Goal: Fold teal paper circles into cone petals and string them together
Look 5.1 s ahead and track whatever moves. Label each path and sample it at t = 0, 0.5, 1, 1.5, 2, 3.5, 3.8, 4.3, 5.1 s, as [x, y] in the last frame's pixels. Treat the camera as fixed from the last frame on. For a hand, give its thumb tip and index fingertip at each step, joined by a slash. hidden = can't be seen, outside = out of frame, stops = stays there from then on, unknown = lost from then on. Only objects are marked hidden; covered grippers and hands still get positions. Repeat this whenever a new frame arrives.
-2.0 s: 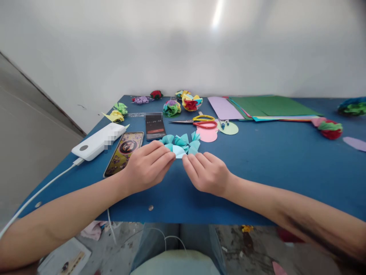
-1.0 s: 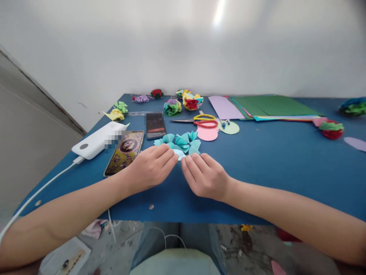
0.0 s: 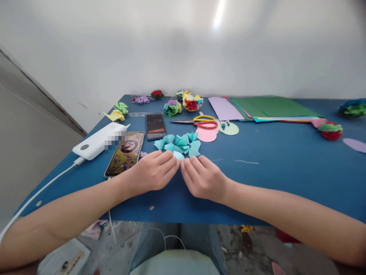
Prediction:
teal paper cone petal: [178, 157] [180, 161] [179, 157] [171, 151] [185, 161] [179, 161] stops
thin white wire: [220, 160] [234, 164] [234, 164] [235, 165] [235, 165] hidden hidden hidden hidden
left hand: [177, 167]/[179, 164] [177, 168]/[175, 166] [175, 161]/[174, 163] [173, 162]/[171, 163] [184, 176]/[182, 171] [179, 170]/[181, 169] [179, 170]/[182, 169] stops
right hand: [183, 170]/[183, 164] [182, 169]/[184, 167] [183, 171]/[180, 165] [203, 150]/[203, 149] [188, 175]/[195, 172] [195, 174]/[186, 168] [197, 174]/[187, 167] [196, 174]/[188, 166] [197, 177]/[186, 169]

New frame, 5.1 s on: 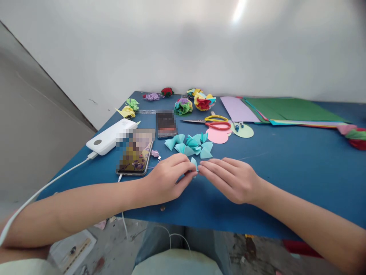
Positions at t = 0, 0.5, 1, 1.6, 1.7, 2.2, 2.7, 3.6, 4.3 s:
left hand: [194, 174]/[197, 173] [195, 178]/[199, 176] [195, 178]/[199, 176] [194, 178]/[197, 175] [193, 177]/[197, 174] [190, 173]/[196, 169] [195, 169]/[193, 167] [192, 173]/[196, 167] [193, 176]/[194, 170]
right hand: [212, 180]/[201, 171] [214, 187]/[204, 174] [211, 186]/[203, 174] [210, 186]/[202, 172] [209, 185]/[201, 171] [207, 178]/[200, 168] [206, 176]/[201, 166] [205, 175]/[200, 166] [200, 179]/[197, 168]

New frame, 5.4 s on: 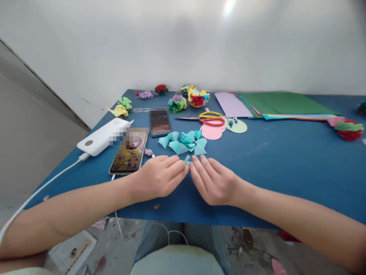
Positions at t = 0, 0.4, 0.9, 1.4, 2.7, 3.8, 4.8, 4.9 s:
left hand: [185, 173]/[188, 169] [186, 174]/[187, 170] [185, 174]/[188, 170] [185, 174]/[188, 170] [186, 173]/[188, 168] [184, 161]/[181, 165] [182, 173]/[187, 167] [183, 172]/[188, 167]
right hand: [194, 180]/[191, 166] [194, 176]/[192, 167] [195, 177]/[192, 167] [196, 175]/[192, 165] [196, 174]/[192, 164] [196, 168]/[192, 162] [192, 172]/[195, 167] [192, 172]/[194, 167]

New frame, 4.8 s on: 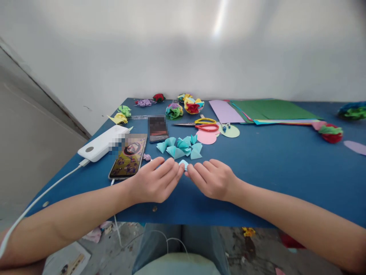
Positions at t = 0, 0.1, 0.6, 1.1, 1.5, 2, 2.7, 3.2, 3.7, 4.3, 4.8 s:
left hand: [179, 176]/[184, 170] [180, 175]/[185, 170] [181, 172]/[187, 168] [182, 173]/[188, 170] [183, 167]/[185, 166] [182, 168]/[186, 167] [183, 169]/[188, 167] [181, 171]/[186, 167] stops
right hand: [188, 175]/[191, 170] [189, 175]/[190, 170] [194, 174]/[190, 168] [195, 175]/[190, 168] [197, 175]/[191, 164] [194, 177]/[188, 165] [195, 174]/[191, 166] [194, 172]/[191, 166] stops

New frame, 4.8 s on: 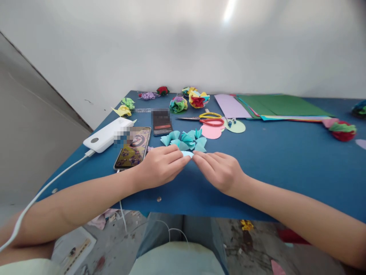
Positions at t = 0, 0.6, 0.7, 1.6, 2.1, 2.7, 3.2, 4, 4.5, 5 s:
thin white wire: hidden hidden hidden [244, 157] hidden hidden hidden hidden hidden [229, 153]
left hand: [185, 165]/[191, 160] [185, 164]/[189, 159] [186, 162]/[188, 157] [189, 161]/[187, 156] [190, 161]/[187, 157] [191, 161]/[186, 156] [189, 161]/[187, 156] [190, 162]/[187, 155] [187, 161]/[183, 155] [184, 165]/[181, 162]

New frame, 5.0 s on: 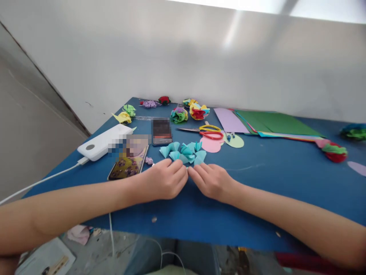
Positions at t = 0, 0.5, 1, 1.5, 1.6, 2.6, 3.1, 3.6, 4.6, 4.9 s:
teal paper cone petal: [186, 171] [183, 173] [176, 161] stops
teal paper cone petal: [199, 160] [199, 160] [199, 158] [194, 173] [190, 189] [187, 198] [185, 189] [190, 185] [189, 183] [187, 188]
thin white wire: [230, 170] [226, 172] [203, 166] [215, 192] [217, 198] [219, 189] [220, 189] [205, 218] [230, 183] [216, 184]
left hand: [183, 179]/[180, 176] [179, 185]/[180, 181] [173, 167]/[164, 172] [184, 197]/[179, 191] [189, 209]/[188, 185] [186, 220]/[199, 176] [181, 192]/[197, 174] [189, 186]/[193, 176] [186, 189]/[176, 194] [182, 191]/[173, 195]
right hand: [192, 176]/[191, 173] [201, 182]/[197, 175] [201, 166]/[202, 158] [200, 182]/[201, 182] [195, 200]/[194, 194] [195, 206]/[189, 190] [199, 204]/[188, 193] [199, 193]/[193, 192] [198, 199]/[193, 188] [192, 203]/[197, 183]

